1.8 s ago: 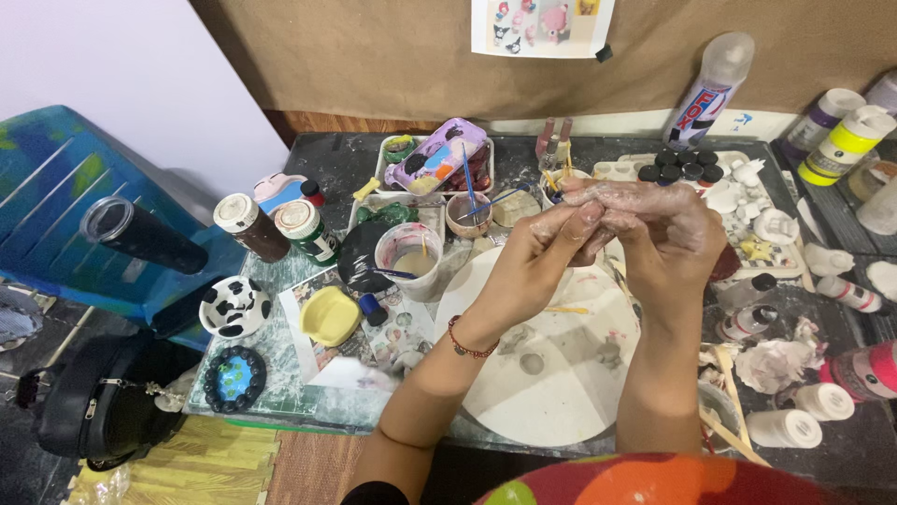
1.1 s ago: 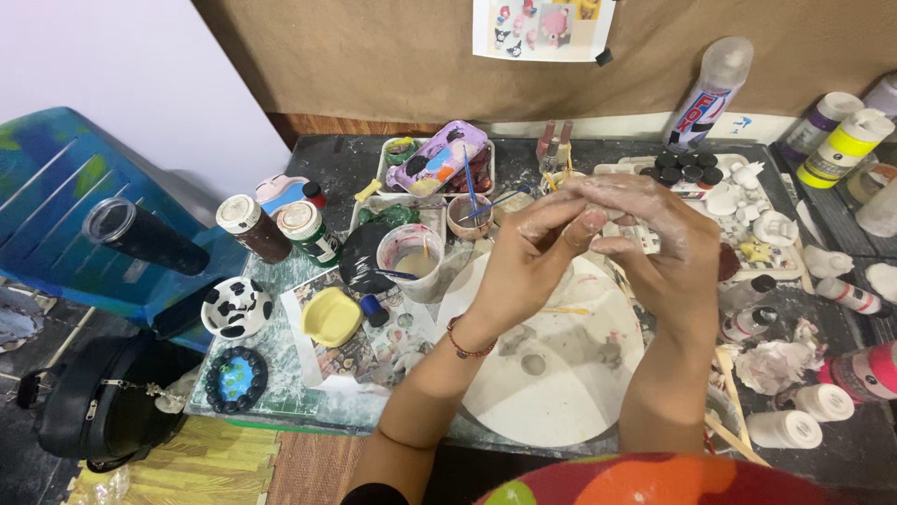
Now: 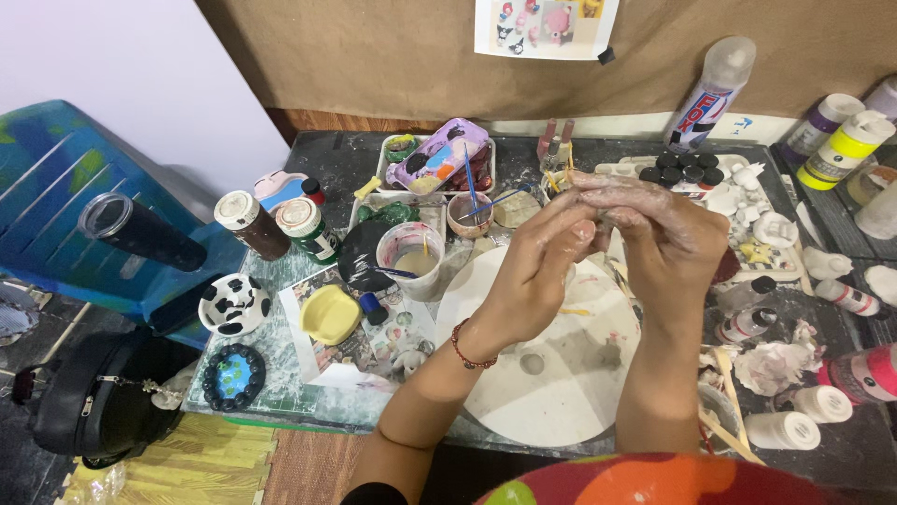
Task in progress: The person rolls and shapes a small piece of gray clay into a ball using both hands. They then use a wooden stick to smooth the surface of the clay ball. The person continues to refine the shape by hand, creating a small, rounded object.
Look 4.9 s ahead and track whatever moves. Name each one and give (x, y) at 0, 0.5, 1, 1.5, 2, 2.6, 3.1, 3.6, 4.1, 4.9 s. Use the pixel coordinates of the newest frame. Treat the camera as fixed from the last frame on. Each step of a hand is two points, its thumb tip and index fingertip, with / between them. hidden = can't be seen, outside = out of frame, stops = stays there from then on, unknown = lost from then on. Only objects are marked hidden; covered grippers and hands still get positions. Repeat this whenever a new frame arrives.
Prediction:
small gray clay piece: (603, 219) (603, 219) (642, 200) (681, 222) (612, 214) (605, 221) (602, 219) (598, 228) (600, 212) (542, 167)
left hand: (584, 224)/(617, 220) (586, 216)/(588, 252) (573, 205)/(616, 209) (601, 210)/(619, 240) (625, 243)/(597, 231) (602, 227)/(590, 223) (594, 225)/(588, 222) (586, 229)/(586, 221) (591, 210)/(590, 213) (544, 168)/(572, 145)
right hand: (618, 200)/(604, 192) (581, 245)/(588, 190) (637, 196)/(628, 193) (695, 220)/(653, 227) (637, 237)/(612, 239) (622, 209)/(612, 208) (606, 224)/(606, 206) (622, 227)/(604, 224) (615, 211)/(617, 224) (574, 244)/(572, 220)

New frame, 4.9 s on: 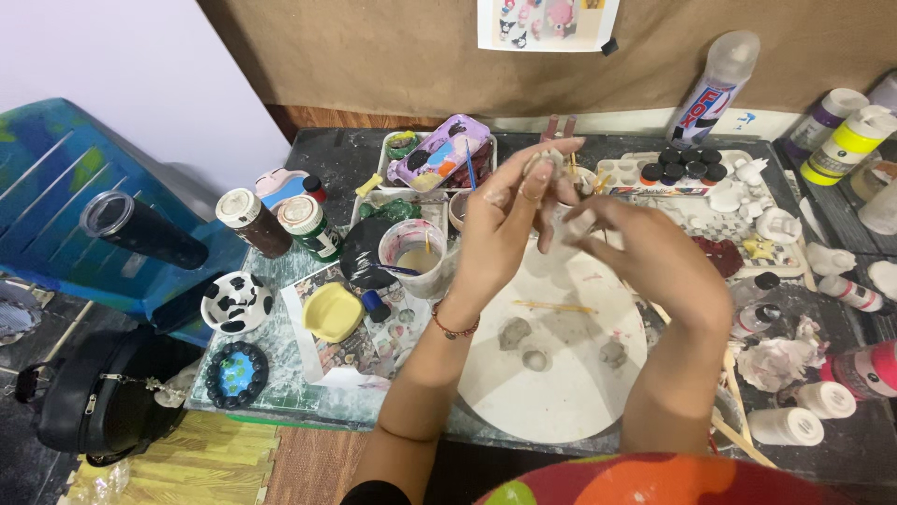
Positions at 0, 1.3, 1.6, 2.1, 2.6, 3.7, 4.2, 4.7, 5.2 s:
small gray clay piece: (544, 166) (564, 164) (563, 164) (549, 167) (559, 173) (606, 224) (598, 216) (566, 192) (584, 218)
left hand: (546, 167)/(574, 143) (546, 167)/(598, 146) (543, 167)/(598, 146) (543, 170)/(577, 181) (554, 181)/(590, 185) (622, 245)/(611, 214) (585, 228)/(581, 232) (573, 212)/(582, 197) (582, 230)/(588, 196)
right hand: (575, 244)/(573, 218) (596, 205)/(608, 185) (604, 205)/(621, 191) (582, 226)/(590, 190) (553, 270)/(545, 239) (621, 221)/(623, 219) (608, 219)/(602, 202) (580, 226)/(573, 184) (596, 237)/(588, 200)

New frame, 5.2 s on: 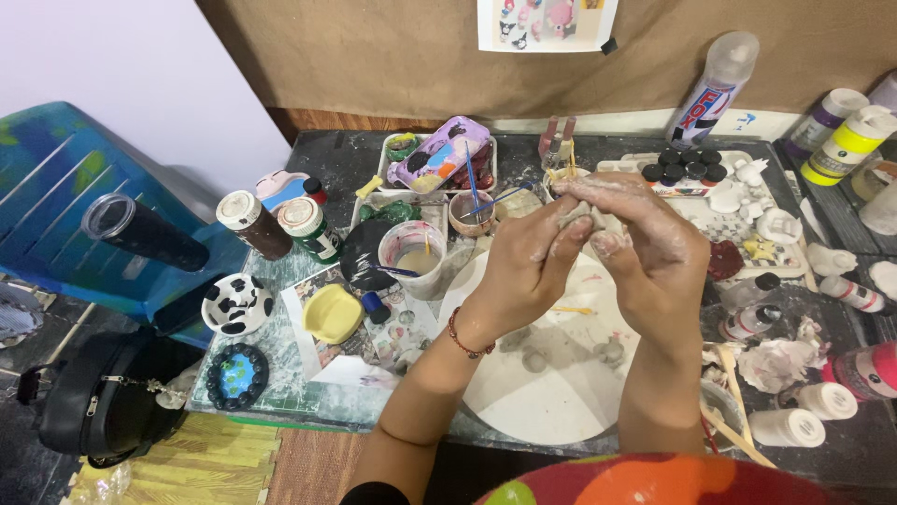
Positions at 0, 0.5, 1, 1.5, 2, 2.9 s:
small gray clay piece: (583, 217) (582, 215) (586, 211) (590, 210) (606, 211) (569, 202)
left hand: (581, 229)/(587, 195) (572, 221)/(580, 187) (585, 233)/(583, 193) (594, 238)/(594, 186) (600, 226)/(605, 205) (571, 210)/(589, 216)
right hand: (595, 235)/(586, 199) (596, 204)/(593, 175) (612, 214)/(593, 184) (607, 208)/(592, 182) (617, 193)/(602, 186) (670, 217)/(597, 170)

